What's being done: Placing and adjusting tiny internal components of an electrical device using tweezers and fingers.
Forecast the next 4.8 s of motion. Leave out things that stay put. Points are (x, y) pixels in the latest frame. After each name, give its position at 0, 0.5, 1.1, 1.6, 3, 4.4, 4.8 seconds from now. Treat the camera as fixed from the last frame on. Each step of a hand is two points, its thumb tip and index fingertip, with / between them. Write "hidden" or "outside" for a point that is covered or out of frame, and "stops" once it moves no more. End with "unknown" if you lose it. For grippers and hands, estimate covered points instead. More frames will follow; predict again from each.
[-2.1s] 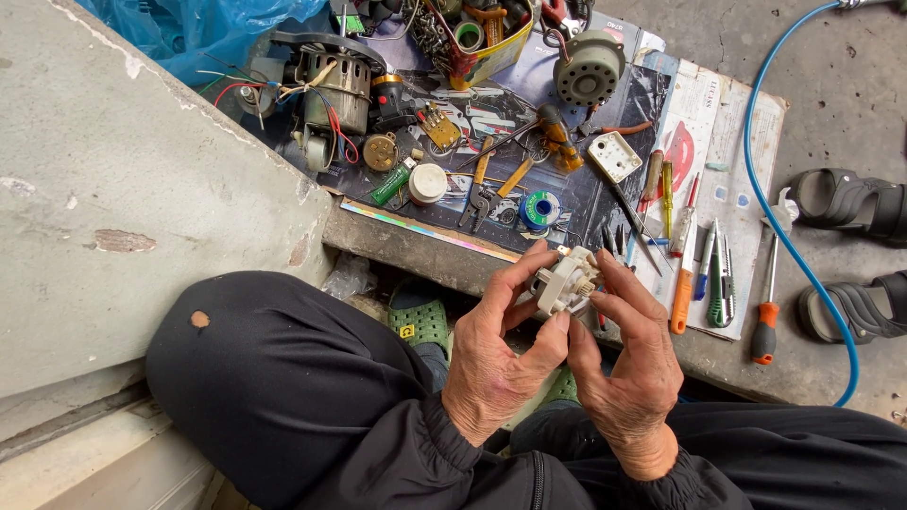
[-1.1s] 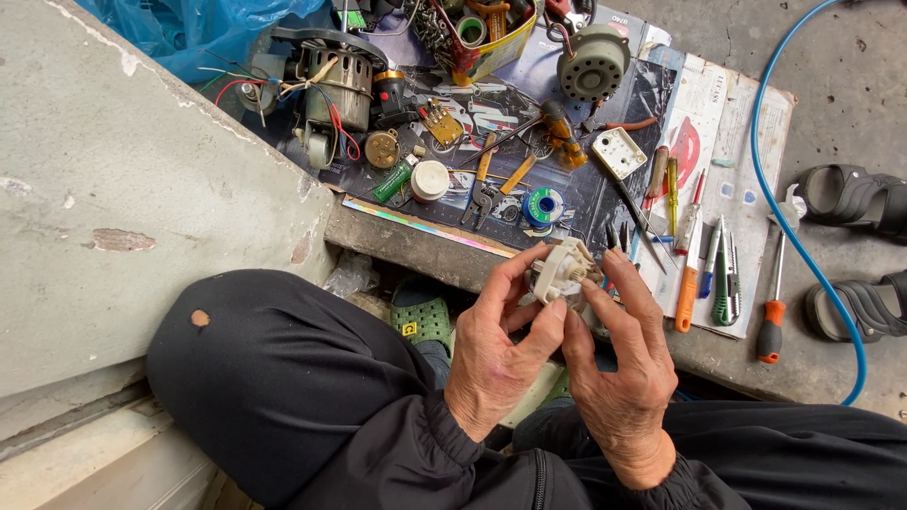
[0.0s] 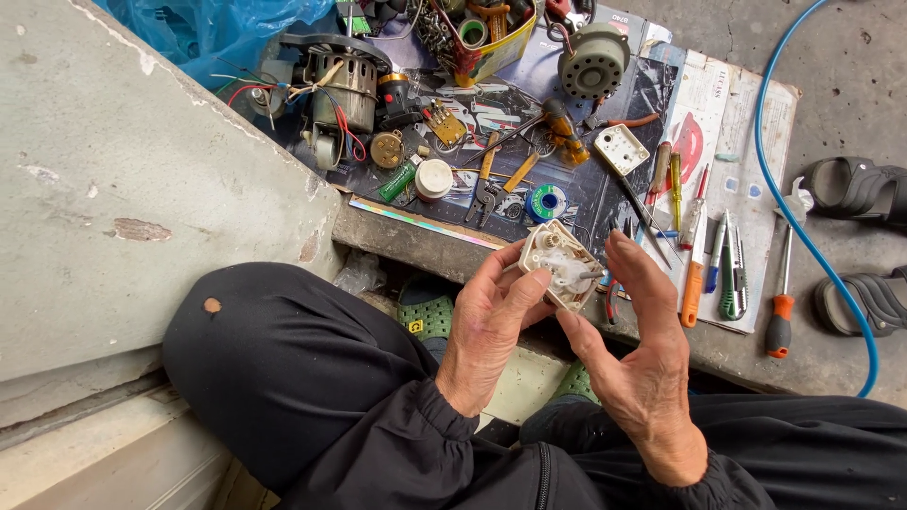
white plastic gear timer mechanism: (561, 265) (636, 218) (758, 132) (724, 94) (703, 87) (710, 77) (710, 80)
left hand: (539, 283)/(539, 244) (597, 235)/(608, 199) (687, 231)/(823, 72) (680, 167)/(754, 38) (693, 148)/(727, 39) (658, 127)/(730, 53) (663, 127)/(729, 63)
right hand: (562, 325)/(624, 245) (619, 298)/(711, 180) (787, 187)/(834, 67) (762, 128)/(796, 34) (750, 104)/(753, 44) (726, 121)/(730, 43) (721, 121)/(730, 42)

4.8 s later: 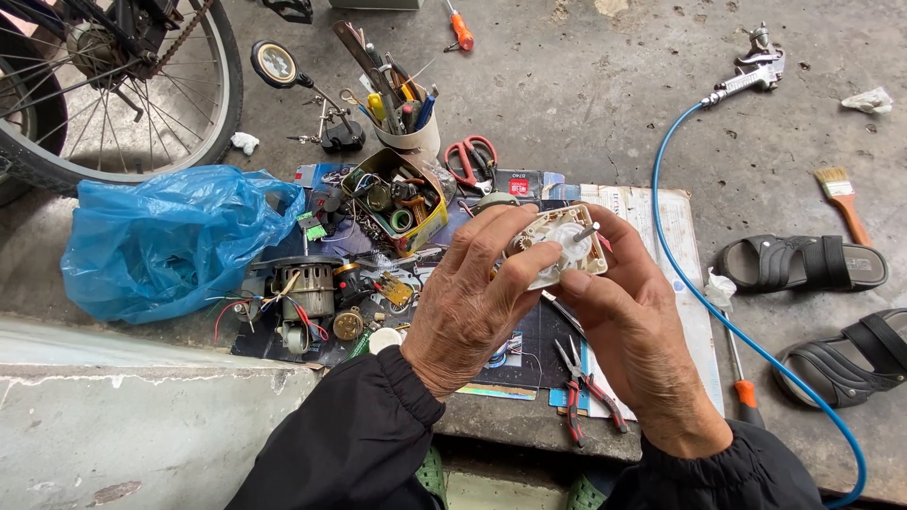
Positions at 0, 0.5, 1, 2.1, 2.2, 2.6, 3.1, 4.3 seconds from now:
white plastic gear timer mechanism: (560, 246) (560, 248) (560, 251) (552, 251) (552, 250) (552, 253) (552, 255) (550, 262)
left hand: (543, 282)/(557, 244) (543, 285)/(558, 247) (544, 288)/(554, 249) (538, 285)/(548, 246) (539, 284)/(550, 243) (540, 288)/(548, 242) (535, 291)/(546, 241) (543, 288)/(545, 260)
right hand: (572, 284)/(575, 206) (575, 287)/(577, 208) (570, 289)/(583, 212) (583, 272)/(574, 214) (581, 271)/(576, 216) (581, 271)/(581, 220) (600, 249)/(571, 220) (600, 255)/(581, 238)

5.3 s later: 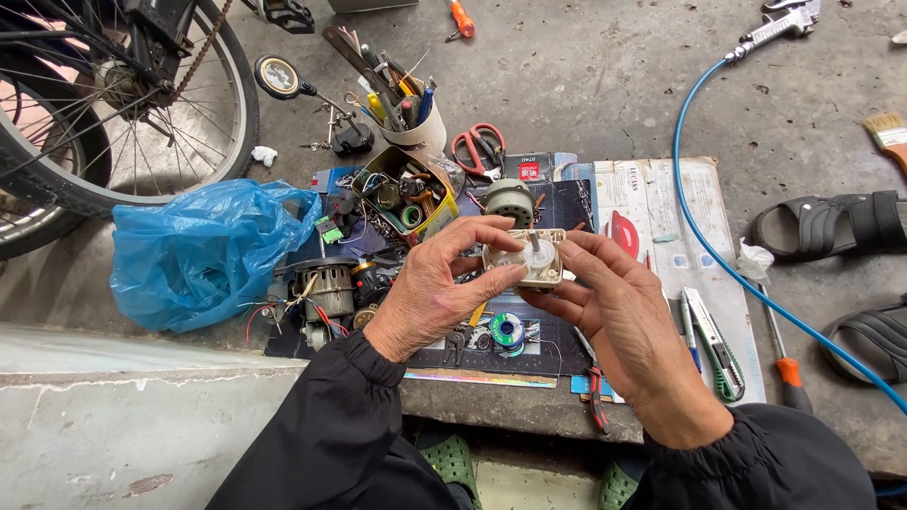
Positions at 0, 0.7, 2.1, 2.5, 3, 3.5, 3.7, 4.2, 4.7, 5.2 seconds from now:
white plastic gear timer mechanism: (524, 258) (519, 262) (516, 268) (519, 269) (523, 270) (523, 271) (526, 272) (534, 267) (513, 334) (518, 379)
left hand: (516, 279)/(515, 258) (514, 288)/(511, 260) (511, 295)/(499, 263) (512, 288)/(498, 263) (513, 288)/(502, 263) (513, 289)/(500, 267) (521, 295)/(503, 268) (523, 306)/(492, 220) (467, 368)/(488, 318) (493, 392)/(499, 356)
right hand: (569, 249)/(549, 241) (572, 255)/(557, 234) (567, 262)/(552, 241) (569, 258)/(552, 249) (571, 257)/(557, 254) (572, 258)/(558, 247) (576, 261)/(561, 241) (579, 264)/(560, 234) (556, 340)/(543, 306) (558, 383)/(550, 357)

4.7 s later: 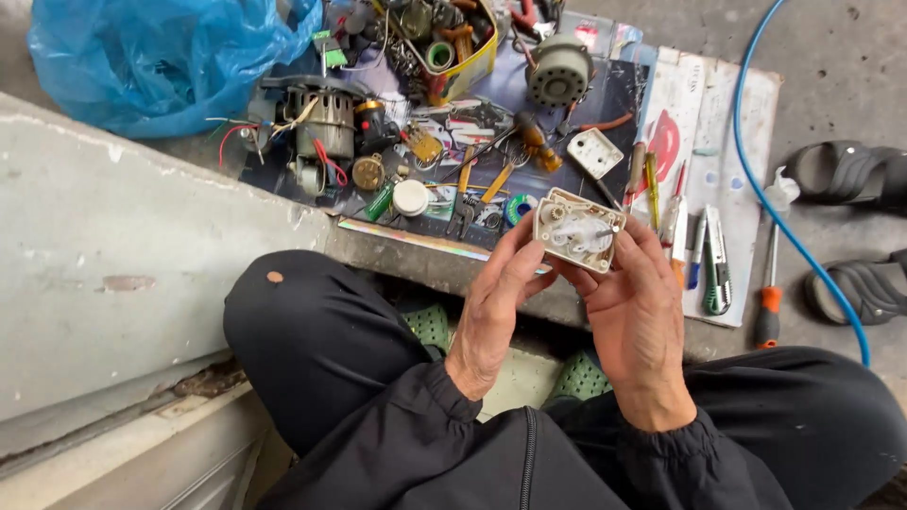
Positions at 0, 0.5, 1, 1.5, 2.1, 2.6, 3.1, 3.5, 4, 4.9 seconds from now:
white plastic gear timer mechanism: (577, 231) (557, 282) (552, 286) (548, 287) (543, 291) (537, 290) (536, 290) (538, 294) (540, 297) (529, 290)
left hand: (530, 254)/(547, 212) (537, 288)/(536, 259) (553, 298)/(533, 268) (550, 296)/(529, 266) (553, 301)/(526, 267) (544, 298)/(521, 262) (544, 296)/(523, 265) (538, 311)/(528, 273) (538, 312)/(533, 273) (541, 300)/(515, 264)
right hand: (623, 244)/(610, 210) (599, 291)/(592, 267) (589, 295)/(582, 274) (586, 296)/(578, 275) (578, 303)/(569, 276) (579, 302)/(571, 282) (575, 303)/(567, 283) (568, 324)/(563, 305) (577, 334)/(566, 322) (542, 297)/(557, 333)

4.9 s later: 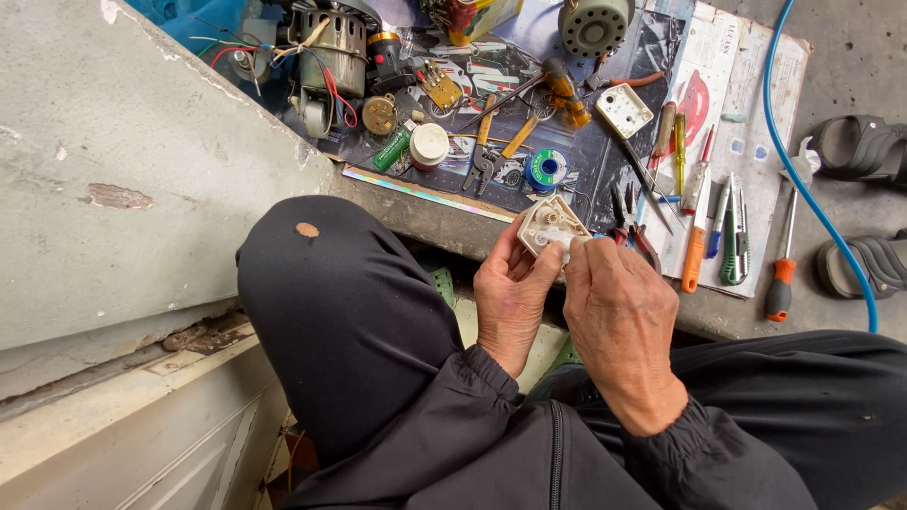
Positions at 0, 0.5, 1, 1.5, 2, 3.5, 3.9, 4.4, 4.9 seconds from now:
white plastic gear timer mechanism: (556, 234) (563, 232) (573, 237) (574, 236) (575, 234) (574, 235) (571, 236) stops
left hand: (565, 247)/(534, 210) (565, 245)/(547, 218) (570, 245)/(556, 223) (576, 244)/(557, 222) (576, 263)/(558, 216) (573, 261)/(559, 215) (567, 259)/(550, 218) (563, 261)/(550, 220) (552, 251)/(545, 225)
right hand: (579, 238)/(590, 278) (571, 251)/(589, 262) (588, 258)/(611, 227) (587, 256)/(613, 222) (603, 256)/(608, 242) (590, 252)/(595, 246) (589, 253)/(590, 248) (584, 255)/(586, 250) (607, 277)/(626, 220)

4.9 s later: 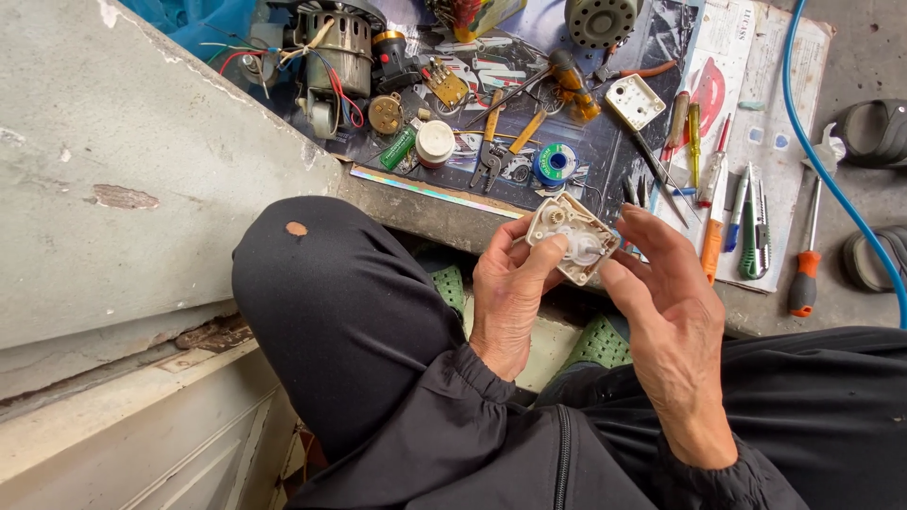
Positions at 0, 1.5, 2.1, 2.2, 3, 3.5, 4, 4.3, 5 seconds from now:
white plastic gear timer mechanism: (572, 238) (567, 241) (564, 247) (564, 250) (569, 254) (570, 256) (568, 259) (571, 257) (575, 264)
left hand: (553, 248)/(547, 221) (552, 253)/(540, 226) (541, 254)/(543, 248) (541, 255)/(544, 247) (545, 259)/(550, 243) (553, 265)/(538, 240) (551, 266)/(537, 243) (555, 271)/(539, 239) (549, 277)/(543, 251)
right hand: (608, 274)/(628, 214) (564, 277)/(608, 215) (568, 281)/(608, 224) (569, 283)/(608, 225) (586, 285)/(615, 233) (574, 292)/(615, 235) (572, 291)/(611, 234) (573, 297)/(611, 238) (583, 285)/(604, 251)

